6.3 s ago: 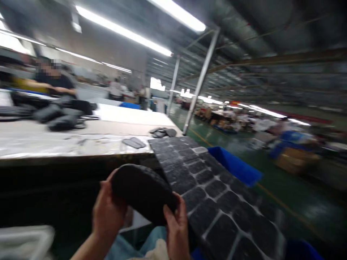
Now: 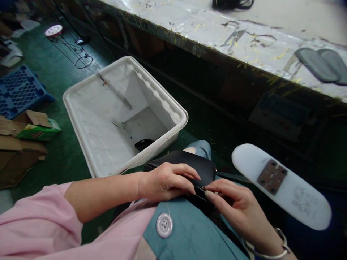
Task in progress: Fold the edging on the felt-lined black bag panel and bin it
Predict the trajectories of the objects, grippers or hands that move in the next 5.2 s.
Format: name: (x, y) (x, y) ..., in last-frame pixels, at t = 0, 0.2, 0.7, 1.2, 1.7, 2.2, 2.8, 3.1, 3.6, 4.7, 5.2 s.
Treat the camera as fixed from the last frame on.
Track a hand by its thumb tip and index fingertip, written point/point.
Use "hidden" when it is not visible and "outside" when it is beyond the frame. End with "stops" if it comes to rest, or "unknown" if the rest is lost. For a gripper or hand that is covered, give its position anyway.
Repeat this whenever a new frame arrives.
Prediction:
black quilted handbag: (187, 181) (188, 180) (188, 178) (187, 180) (186, 179) (185, 177) (185, 177) (187, 178) (186, 178) (174, 175) (175, 162)
left hand: (190, 191)/(196, 197) (189, 187)/(195, 197) (190, 190)/(199, 199) (190, 193)/(200, 202) (191, 194)/(199, 200) (190, 192)/(199, 200) (189, 193)/(197, 198) (190, 194)/(197, 199) (193, 195)/(198, 193) (168, 160)/(169, 157) (144, 134)/(149, 133)
right hand: (209, 194)/(204, 193) (208, 192)/(205, 196) (206, 193)/(206, 198) (207, 196)/(211, 206) (206, 197)/(206, 203) (209, 196)/(213, 204) (206, 197)/(206, 204) (209, 197)/(212, 205) (208, 196)/(210, 205) (228, 175)/(232, 153) (197, 159)/(195, 149)

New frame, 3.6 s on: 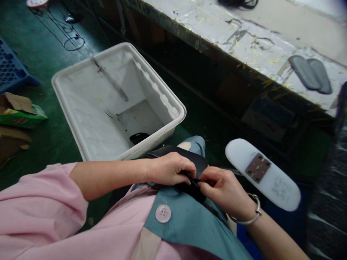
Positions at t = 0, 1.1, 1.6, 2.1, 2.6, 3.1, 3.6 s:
black quilted handbag: (183, 168) (175, 162) (174, 153) (175, 159) (178, 146) (176, 127) (151, 110)
left hand: (189, 182)/(194, 181) (170, 148)/(170, 145) (146, 124)/(151, 123) (145, 128)/(153, 118) (149, 115)/(166, 113) (142, 114)/(162, 111) (129, 117)/(149, 119)
right hand: (202, 184)/(203, 191) (221, 165)/(226, 146) (194, 150)/(193, 142) (190, 159)/(205, 139) (193, 134)/(197, 132) (193, 114)/(192, 110) (159, 113)/(160, 113)

